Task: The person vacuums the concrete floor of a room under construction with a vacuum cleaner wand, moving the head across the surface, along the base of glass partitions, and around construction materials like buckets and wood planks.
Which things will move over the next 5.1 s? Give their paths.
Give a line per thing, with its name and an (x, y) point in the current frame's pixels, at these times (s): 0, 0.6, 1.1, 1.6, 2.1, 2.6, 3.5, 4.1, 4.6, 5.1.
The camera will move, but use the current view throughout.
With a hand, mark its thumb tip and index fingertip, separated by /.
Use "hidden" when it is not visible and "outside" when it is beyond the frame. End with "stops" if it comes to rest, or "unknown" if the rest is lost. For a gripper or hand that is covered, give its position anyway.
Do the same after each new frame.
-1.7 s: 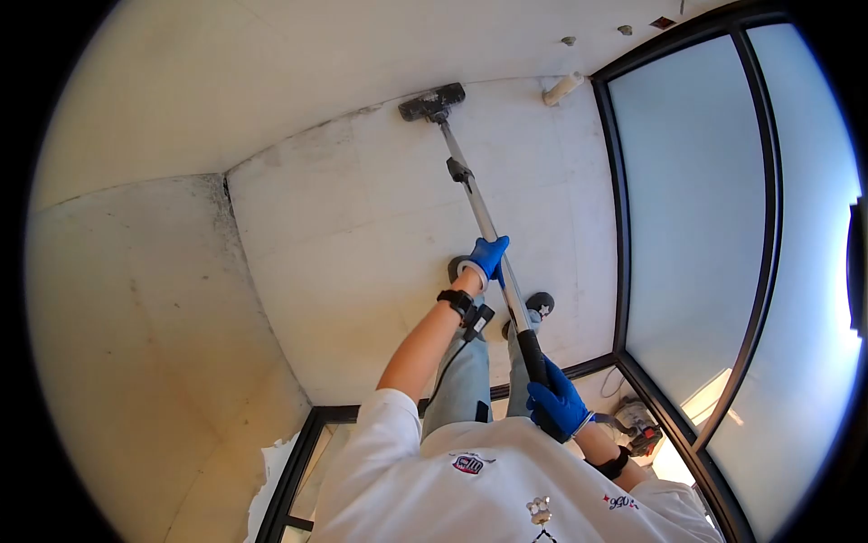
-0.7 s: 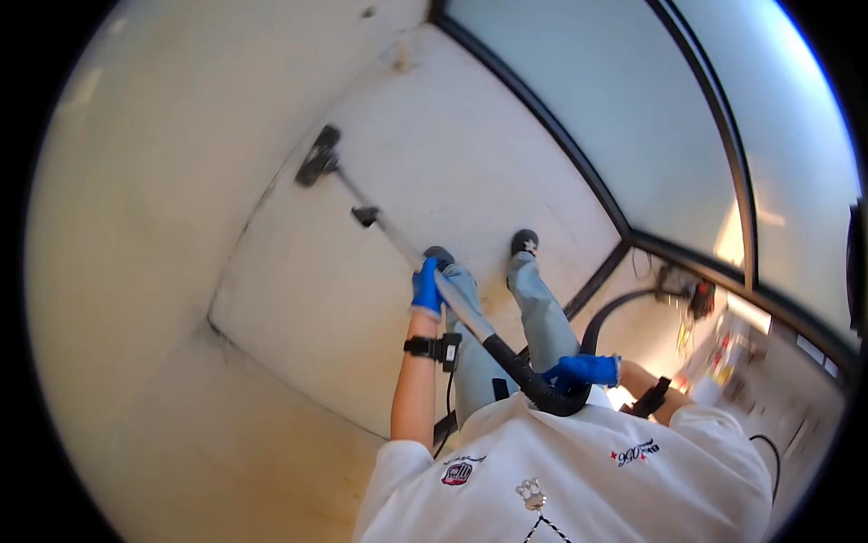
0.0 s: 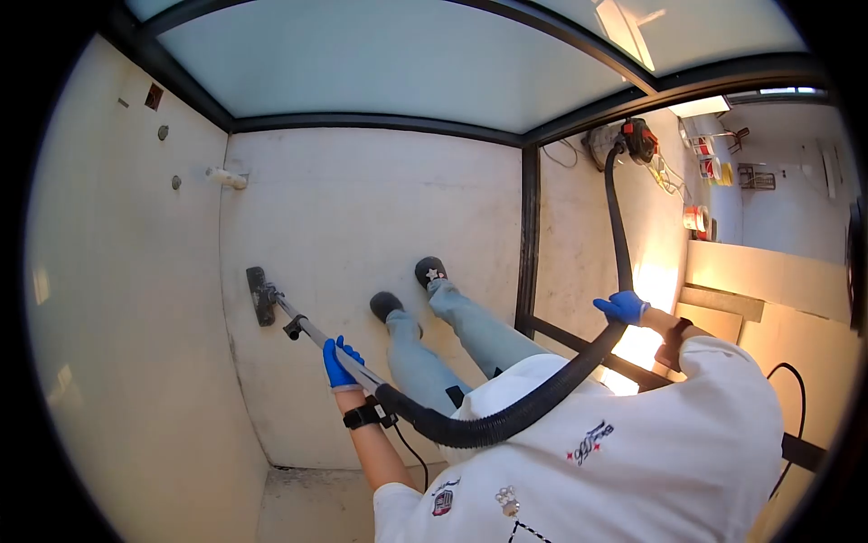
metal vacuum wand with floor head and black hose: (330, 346) (329, 360) (328, 334) (317, 346) (298, 374) (285, 378) (290, 407) (304, 400) (297, 423) (362, 470)
left hand: (331, 336)/(342, 334) (332, 342)/(342, 342) (337, 320)/(349, 322) (338, 317)/(352, 316) (326, 350)/(339, 351) (308, 354)/(319, 353) (306, 383)/(316, 382) (324, 365)/(331, 358) (322, 507)/(322, 504) outside
right hand: (597, 301)/(611, 315) (590, 369)/(614, 381) (385, 407)/(361, 375) (441, 390)/(390, 365) (411, 439)/(377, 403) (373, 449)/(352, 409) (367, 458)/(352, 422) (384, 449)/(352, 423) (371, 413)/(344, 382) (377, 459)/(368, 430)

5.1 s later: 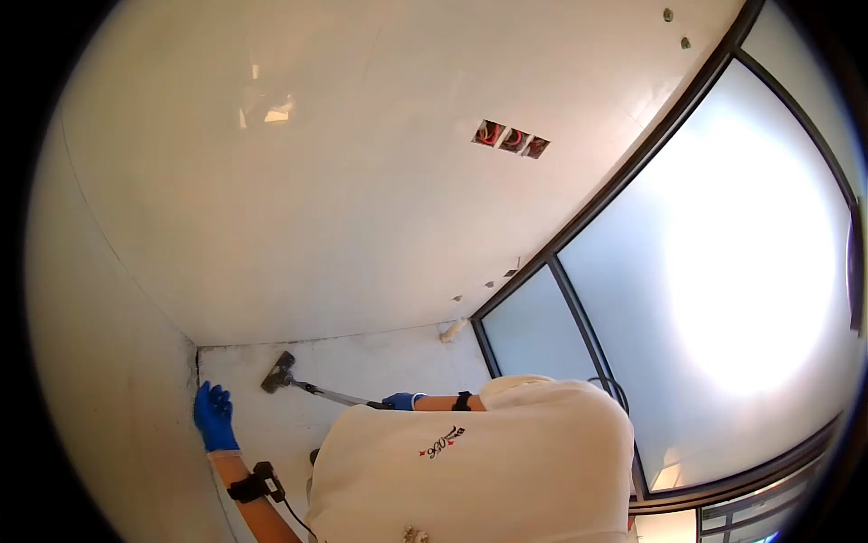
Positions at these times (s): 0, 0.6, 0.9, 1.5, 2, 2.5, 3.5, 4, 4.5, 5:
metal vacuum wand with floor head and black hose: (336, 396) (314, 395) (306, 393) (311, 380) (322, 365) (338, 350) (323, 357) (302, 364) (385, 402) (408, 414)
left hand: (203, 372)/(208, 366) (345, 394)/(357, 400) (340, 394)/(344, 400) (331, 386)/(328, 392) (324, 381)/(317, 385) (322, 365)/(315, 370) (341, 378)/(335, 383) (315, 376)/(316, 382) (410, 418)/(407, 434) (411, 436)/(403, 443)
right hand: (382, 399)/(387, 397) (390, 420)/(380, 401) (399, 422)/(395, 419) (426, 432)/(416, 417) (441, 460)/(447, 455) (440, 434)/(439, 428) (377, 377)/(375, 358) (350, 392)/(347, 384) (432, 444)/(437, 433) (424, 456)/(431, 459)

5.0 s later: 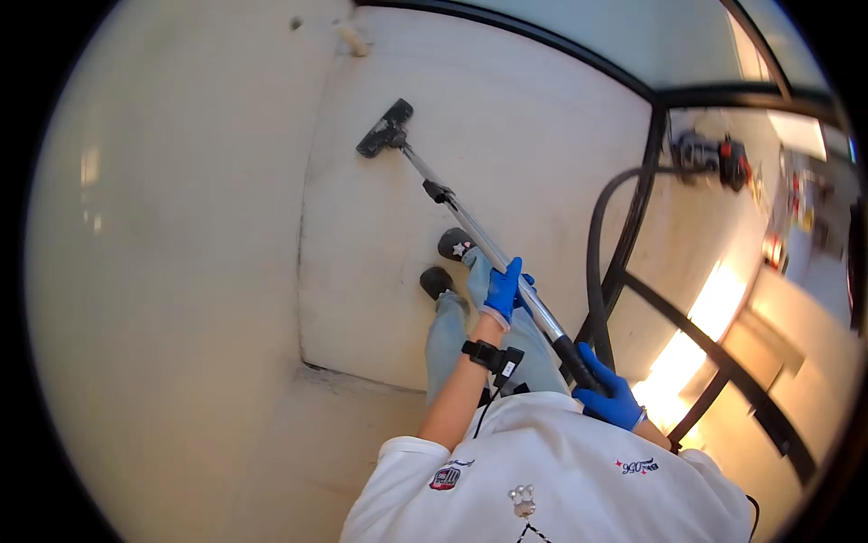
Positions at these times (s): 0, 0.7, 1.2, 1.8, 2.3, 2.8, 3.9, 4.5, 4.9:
metal vacuum wand with floor head and black hose: (488, 248) (551, 178) (567, 191) (618, 133) (618, 226) (608, 219) (604, 274) (592, 287) (657, 290)
left hand: (519, 255)/(519, 266) (558, 210)/(548, 213) (572, 238)/(554, 245) (602, 160)/(588, 161) (602, 266)/(578, 261) (578, 252)/(557, 245) (582, 307)/(564, 309) (566, 329)/(544, 319) (643, 309)/(627, 309)
right hand: (583, 394)/(589, 348) (569, 332)/(585, 299) (595, 355)/(605, 327) (617, 225)/(621, 223) (628, 348)/(625, 339) (614, 332)/(608, 324) (606, 398)/(606, 387) (567, 419)/(575, 408) (647, 385)/(650, 376)

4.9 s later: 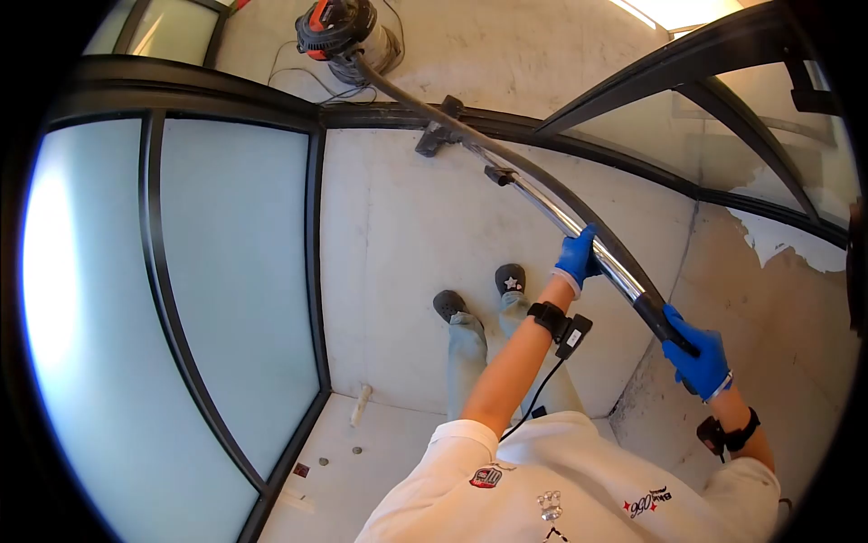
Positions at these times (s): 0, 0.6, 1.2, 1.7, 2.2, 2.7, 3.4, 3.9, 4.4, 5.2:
metal vacuum wand with floor head and black hose: (563, 221) (419, 168) (529, 187) (384, 145) (572, 219) (552, 240) (207, 47) outside (541, 17) (507, 39)
left hand: (592, 219)/(594, 233) (448, 177)/(453, 189) (573, 220)/(572, 241) (417, 162)/(423, 175) (618, 246)/(622, 260) (590, 233)/(605, 243) (387, 70)/(417, 55) (608, 37)/(619, 69) (554, 80)/(550, 89) (494, 97)/(480, 106)
right hand: (669, 343)/(670, 306) (521, 268)/(528, 227) (626, 378)/(643, 320) (457, 240)/(478, 206) (700, 377)/(709, 337) (742, 406)/(746, 337) unknown

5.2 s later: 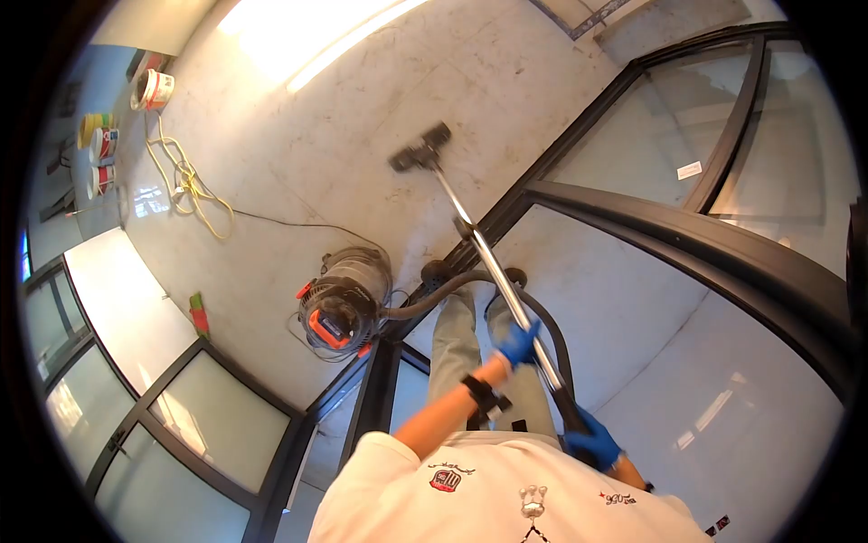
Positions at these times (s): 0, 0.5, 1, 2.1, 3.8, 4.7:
metal vacuum wand with floor head and black hose: (498, 273) (481, 248) (496, 245) (492, 211) (423, 85) (330, 238)
black and orange vacuum canister: (343, 304) (343, 304) (343, 304) (343, 304) (256, 308) (227, 327)
left hand: (536, 321)/(530, 324) (508, 274)/(505, 285) (526, 275)/(522, 287) (522, 230)/(526, 248) (363, 245)/(372, 241) (386, 297)/(388, 309)
right hand: (569, 435)/(571, 402) (540, 397)/(539, 370) (562, 391)/(555, 377) (546, 358)/(545, 331) (521, 161)/(518, 120) (375, 405)/(395, 367)

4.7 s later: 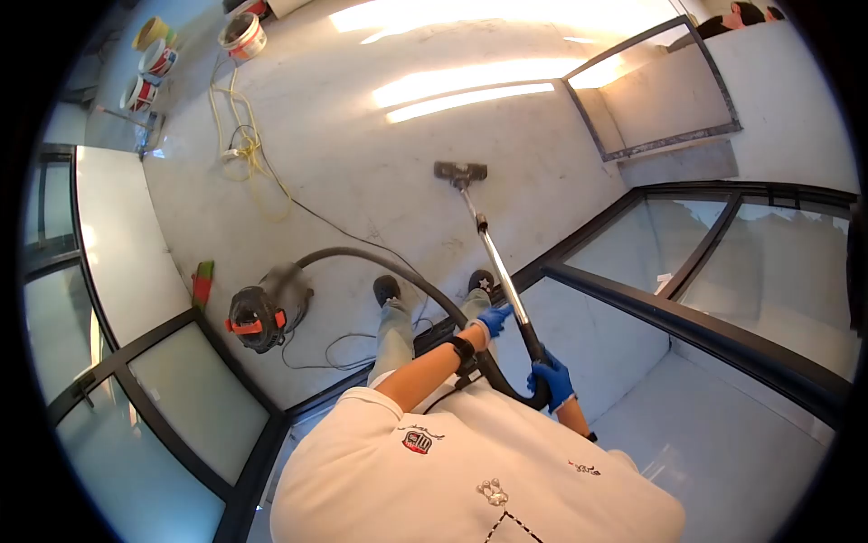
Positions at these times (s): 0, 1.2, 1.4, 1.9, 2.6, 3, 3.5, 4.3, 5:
metal vacuum wand with floor head and black hose: (499, 267) (391, 281) (377, 282) (435, 188) (392, 261) (417, 217) (494, 188) (522, 145) (492, 139)
left hand: (519, 312)/(514, 320) (341, 398)/(336, 358) (307, 397)/(307, 375) (370, 258)/(369, 251) (311, 372)/(310, 362) (315, 310)/(314, 304) (445, 269)/(443, 258) (498, 223)/(490, 208) (454, 223)/(436, 169)
right hand: (536, 367)/(538, 349) (390, 347)/(379, 347) (415, 323)/(401, 327) (452, 323)/(439, 325) (362, 260)/(359, 263) (378, 214)/(378, 221) (456, 196)/(455, 203) (493, 162)/(488, 165) (466, 157)/(467, 161)

